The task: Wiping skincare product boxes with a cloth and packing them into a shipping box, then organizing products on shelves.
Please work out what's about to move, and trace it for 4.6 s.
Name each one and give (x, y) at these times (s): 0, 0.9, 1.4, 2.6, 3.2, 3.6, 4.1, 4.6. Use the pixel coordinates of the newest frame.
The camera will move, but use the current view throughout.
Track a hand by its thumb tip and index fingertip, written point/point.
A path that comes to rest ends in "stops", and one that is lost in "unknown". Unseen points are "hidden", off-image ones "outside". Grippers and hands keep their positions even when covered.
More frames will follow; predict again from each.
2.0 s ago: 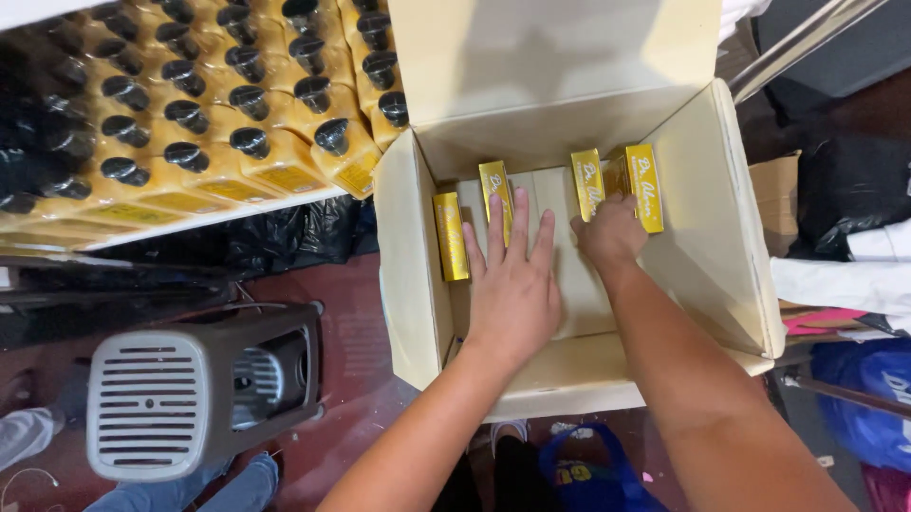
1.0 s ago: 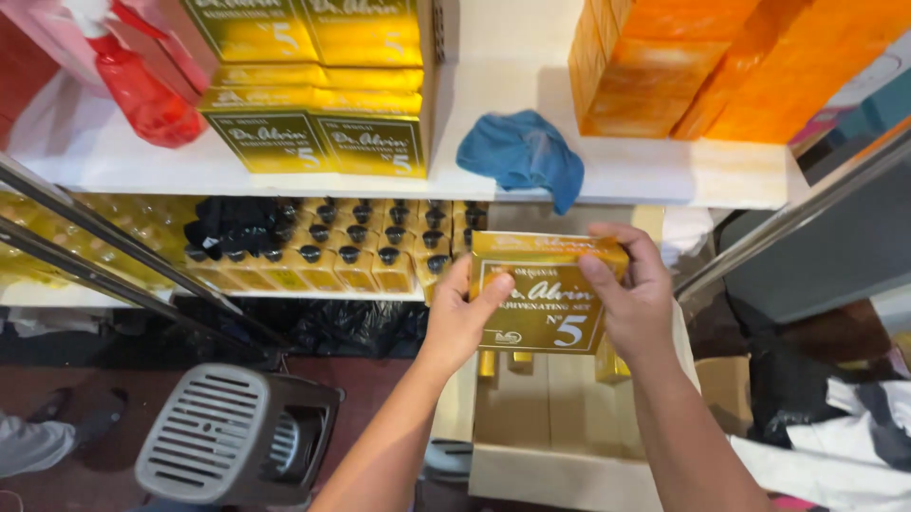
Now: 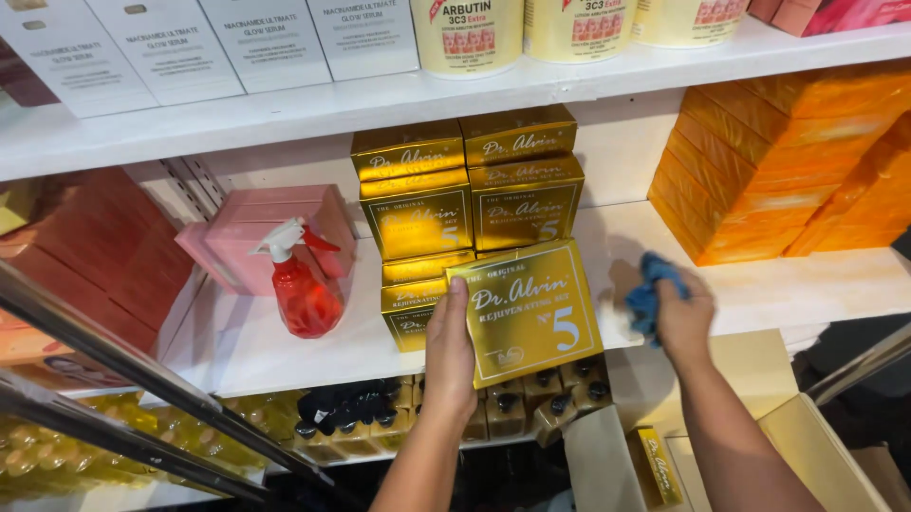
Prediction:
gold Dr. Alvin box: (527, 313) (644, 352) (648, 267) (640, 332) (581, 279) (654, 318) (633, 264) (643, 237)
blue cloth: (653, 296) (634, 279) (656, 318) (643, 230) (648, 231) (651, 270) stops
left hand: (454, 283)/(461, 283) (622, 309)/(618, 302) (560, 260)/(593, 250) (625, 325)/(616, 296) (526, 290)/(540, 269) (645, 357)/(625, 278) (628, 333)/(591, 275) (630, 337)/(587, 260)
right hand: (656, 278)/(659, 269) (631, 297)/(638, 273) (702, 307)/(686, 287) (681, 234)/(681, 197) (708, 225)/(733, 204) (717, 294)/(684, 235) (679, 280)/(697, 219) (662, 289)/(632, 264)

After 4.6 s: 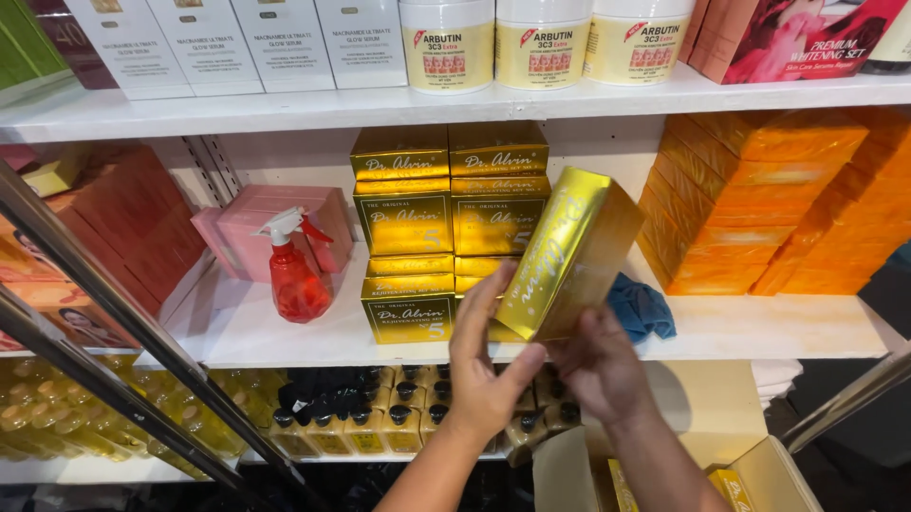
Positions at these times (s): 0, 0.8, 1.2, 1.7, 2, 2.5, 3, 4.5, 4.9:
gold Dr. Alvin box: (568, 259) (551, 250) (485, 237) (367, 180) (357, 166) (369, 153) (355, 146) (367, 152) (367, 152)
left hand: (541, 344)/(503, 269) (519, 299)/(472, 255) (452, 292)/(410, 248) (335, 227)/(311, 193) (325, 197)/(304, 166) (337, 165)/(318, 150) (356, 204)/(327, 157) (399, 251)/(395, 203) (506, 318)/(515, 262)
right hand: (591, 311)/(571, 288) (610, 311)/(615, 232) (540, 291)/(554, 241) (418, 219)/(431, 185) (401, 192)/(416, 161) (405, 165)/(425, 142) (371, 205)/(389, 164) (407, 251)/(438, 199) (517, 322)/(551, 256)

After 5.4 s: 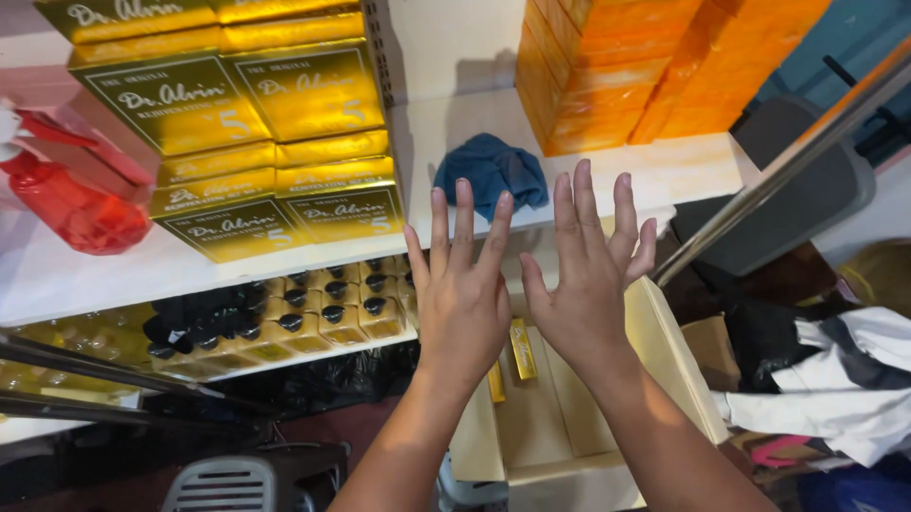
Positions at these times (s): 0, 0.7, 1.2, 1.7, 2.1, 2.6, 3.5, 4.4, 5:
gold Dr. Alvin box: (521, 350) (521, 350) (521, 350) (521, 350) (511, 331) (521, 344) (532, 288) (336, 232) (342, 183)
blue cloth: (491, 174) (491, 174) (491, 174) (491, 174) (491, 174) (491, 174) (491, 174) (483, 182) (328, 219)
left hand: (493, 267)/(508, 199) (488, 323)/(496, 246) (540, 318)/(528, 265) (524, 362)/(505, 319) (502, 375)/(492, 336) (505, 386)/(497, 341) (501, 297)/(494, 282) (292, 231)/(303, 227) (277, 205)/(298, 210)
right hand: (525, 263)/(562, 179) (523, 308)/(551, 232) (556, 321)/(566, 257) (527, 364)/(527, 318) (510, 366)/(502, 336) (527, 358)/(516, 342) (578, 244)/(566, 201) (460, 196)/(469, 169) (305, 271)/(281, 219)

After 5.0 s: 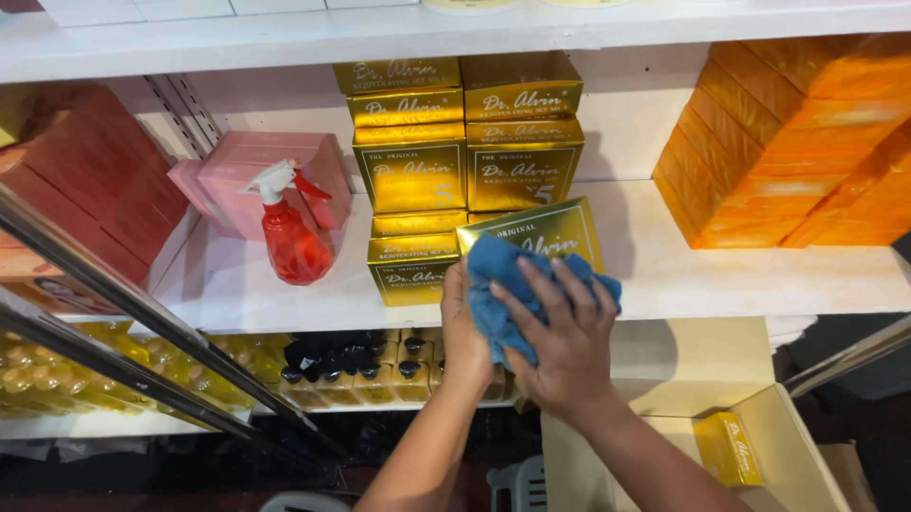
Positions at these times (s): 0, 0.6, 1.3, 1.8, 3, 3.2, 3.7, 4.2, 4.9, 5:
gold Dr. Alvin box: (534, 256) (556, 312) (572, 244) (582, 275) (537, 240) (544, 243) (634, 258) (668, 281) (586, 156) (586, 138)
blue cloth: (530, 292) (605, 242) (645, 274) (626, 212) (667, 198) (635, 252) (635, 236) stops
left hand: (473, 270)/(486, 277) (514, 278)/(519, 276) (583, 252)/(510, 210) (511, 242)/(565, 225) (440, 241)/(497, 209) (447, 239)/(500, 208) (516, 279)/(534, 259) (646, 321)/(652, 222) (592, 214)/(533, 188) (584, 210)/(514, 173)
right hand: (503, 340)/(497, 288) (602, 224)/(595, 219) (599, 309)/(639, 244) (622, 209)/(615, 180) (658, 209)/(682, 183) (610, 229)/(636, 199) (684, 277)/(687, 209) (683, 278)/(666, 226) (644, 218)/(638, 195) (645, 194)/(639, 175)

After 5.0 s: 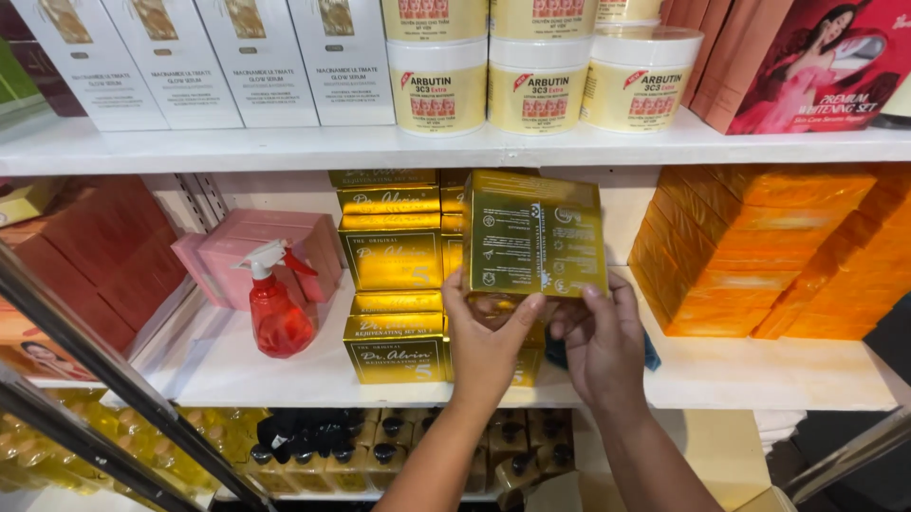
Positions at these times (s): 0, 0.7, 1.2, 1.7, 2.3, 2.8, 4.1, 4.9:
gold Dr. Alvin box: (534, 238) (486, 196) (479, 191) (487, 198) (487, 198) (494, 200) (491, 200) (482, 192)
left hand: (535, 299)/(477, 263) (459, 211)/(434, 187) (450, 201)/(428, 190) (448, 235)/(442, 198) (448, 231)/(427, 203) (444, 217)/(429, 195) (469, 215)/(438, 180) (484, 221)/(460, 193)
right hand: (592, 287)/(588, 270) (542, 193)/(540, 190) (518, 199)/(552, 183) (464, 241)/(465, 205) (455, 238)/(469, 211) (456, 230)/(474, 204) (527, 196)/(544, 182) (489, 234)/(496, 202)

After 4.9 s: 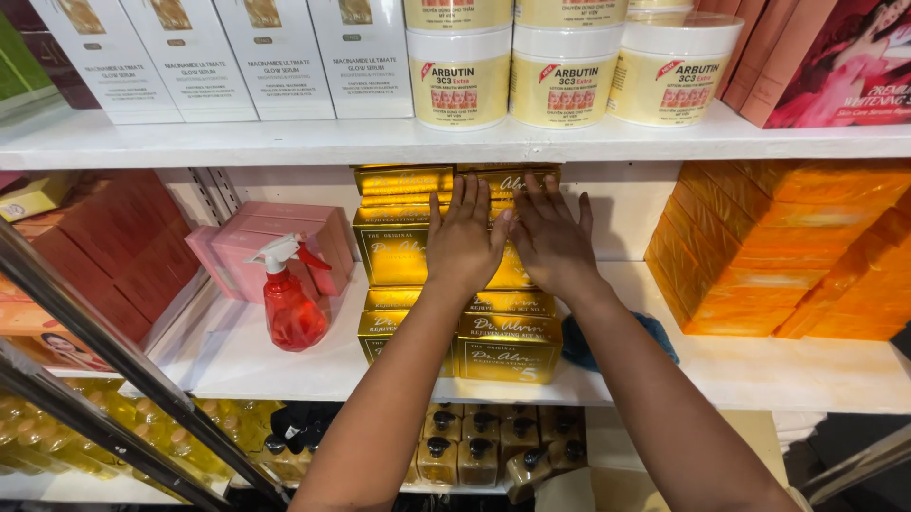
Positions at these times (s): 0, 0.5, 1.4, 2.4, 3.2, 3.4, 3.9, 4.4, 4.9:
gold Dr. Alvin box: (404, 176) (404, 176) (364, 190) (376, 190) (375, 201) stops
gold Dr. Alvin box: (508, 182) (499, 183) (468, 194) stops
left hand: (508, 214)/(481, 183) (511, 190)/(481, 168) (378, 211)/(326, 179) (389, 218)/(367, 181) (393, 226)/(377, 192) (393, 228)/(377, 192) (402, 229)/(390, 200) (423, 281)/(420, 236) (443, 344)/(447, 294)
right hand: (513, 229)/(521, 193) (507, 208)/(512, 183) (426, 222)/(435, 185) (405, 224)/(415, 187) (402, 226)/(415, 193) (403, 227)/(415, 198) (411, 218)/(432, 194) (426, 271)/(452, 231) (479, 346)/(502, 293)

